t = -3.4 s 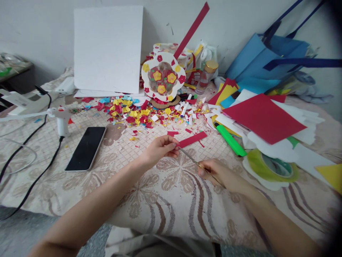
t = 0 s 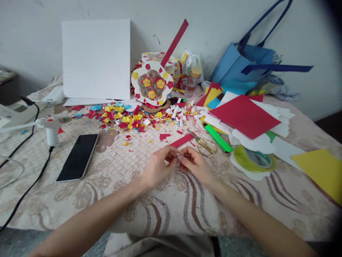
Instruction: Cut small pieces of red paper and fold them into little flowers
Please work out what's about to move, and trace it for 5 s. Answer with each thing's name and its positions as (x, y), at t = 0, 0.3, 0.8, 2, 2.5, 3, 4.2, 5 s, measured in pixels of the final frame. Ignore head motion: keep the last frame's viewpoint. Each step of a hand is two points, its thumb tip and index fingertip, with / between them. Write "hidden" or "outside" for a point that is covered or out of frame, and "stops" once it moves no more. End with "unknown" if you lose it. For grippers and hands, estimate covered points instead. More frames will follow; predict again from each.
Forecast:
right hand: (179, 156)/(181, 159) (181, 154)/(182, 159) (180, 157)/(181, 158) (184, 158)/(181, 159) (184, 158)/(185, 162) (182, 157)/(182, 159) (182, 158)/(184, 161) (185, 160)/(183, 162)

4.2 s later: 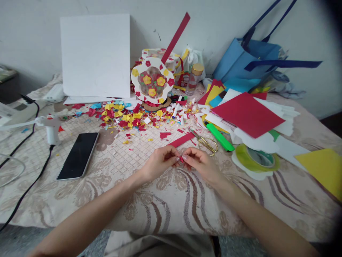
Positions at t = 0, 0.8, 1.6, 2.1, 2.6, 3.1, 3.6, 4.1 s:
small red paper piece: (182, 159) (181, 159) (181, 159) (180, 158) (131, 125) hidden hidden hidden
red paper strip: (181, 141) (181, 141) (181, 141) (181, 141) (181, 141) (176, 143) (176, 143) (190, 138)
left hand: (180, 159)/(179, 159) (179, 159)/(179, 159) (182, 161)/(179, 156) (180, 160)/(179, 154) (137, 125)/(137, 121) (164, 151)/(162, 149) (166, 150)/(163, 149) (158, 143)/(159, 143)
right hand: (182, 157)/(184, 160) (185, 159)/(183, 161) (184, 160)/(182, 161) (182, 155)/(183, 159) (181, 156)/(182, 160) (182, 155)/(183, 159) (182, 157)/(178, 148) (187, 156)/(183, 142)

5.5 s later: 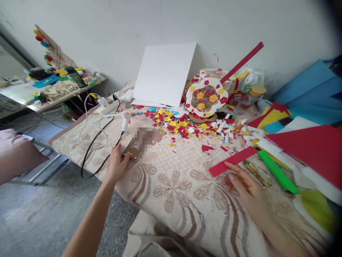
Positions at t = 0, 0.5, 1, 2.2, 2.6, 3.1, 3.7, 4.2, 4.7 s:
red paper strip: (233, 161) (232, 160) (233, 160) (233, 161) (229, 162) (227, 164) (226, 163) stops

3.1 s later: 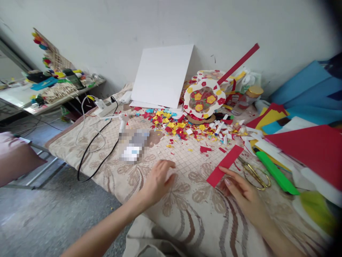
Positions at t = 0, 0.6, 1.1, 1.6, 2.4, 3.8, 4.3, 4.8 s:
red paper strip: (225, 166) (224, 165) (225, 165) (223, 165) (223, 165) (231, 160) (229, 152) (243, 154)
left hand: (171, 175)/(176, 170) (141, 165)/(139, 164) (145, 174)/(148, 173) (146, 174)/(150, 172) (148, 149)/(146, 143) (202, 175)/(219, 165) (215, 167)/(216, 164) (215, 161)/(210, 161)
right hand: (226, 181)/(220, 169) (226, 180)/(220, 168) (226, 179)/(220, 168) (225, 179)/(219, 168) (225, 179)/(220, 168) (231, 176)/(226, 162) (225, 167)/(221, 154) (224, 173)/(219, 164)

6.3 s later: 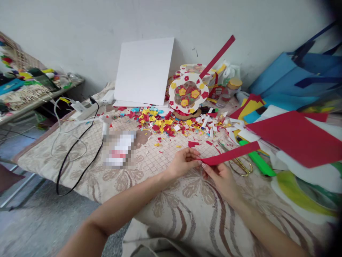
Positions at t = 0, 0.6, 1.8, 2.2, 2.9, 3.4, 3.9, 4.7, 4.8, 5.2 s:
red paper strip: (230, 155) (229, 154) (229, 154) (227, 151) (220, 152) (216, 152) (214, 152) (214, 152) (215, 152) (208, 155)
left hand: (205, 164)/(199, 156) (205, 163)/(199, 162) (206, 163)/(200, 164) (206, 162)/(200, 164) (208, 165)/(201, 163) (205, 161)/(200, 164) (205, 161)/(200, 164) (203, 164)/(201, 160) (197, 166)/(197, 158) (192, 171)/(190, 166)
right hand: (202, 164)/(203, 167) (205, 162)/(204, 165) (206, 163)/(205, 167) (206, 163)/(205, 166) (207, 162)/(207, 164) (205, 163)/(204, 165) (206, 163)/(206, 168) (206, 165)/(205, 168) (205, 166)/(205, 170) (201, 169)/(202, 174)

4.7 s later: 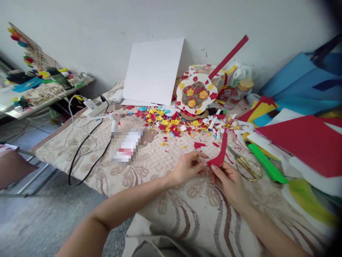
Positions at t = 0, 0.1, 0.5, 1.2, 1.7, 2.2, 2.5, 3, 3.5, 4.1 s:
left hand: (209, 165)/(208, 161) (204, 167)/(204, 159) (198, 171)/(196, 167) (217, 158)/(212, 162) (161, 145)/(159, 139) (138, 144)/(129, 133) (138, 141)/(128, 130) (139, 140)/(129, 130) (205, 161)/(204, 158) (211, 163)/(207, 163)
right hand: (212, 166)/(211, 170) (212, 167)/(211, 171) (207, 170)/(208, 175) (218, 162)/(219, 168) (217, 164)/(219, 170) (217, 164)/(219, 170) (217, 164)/(219, 170) (216, 165)/(219, 171) (217, 164)/(218, 169) (240, 162)/(247, 163)

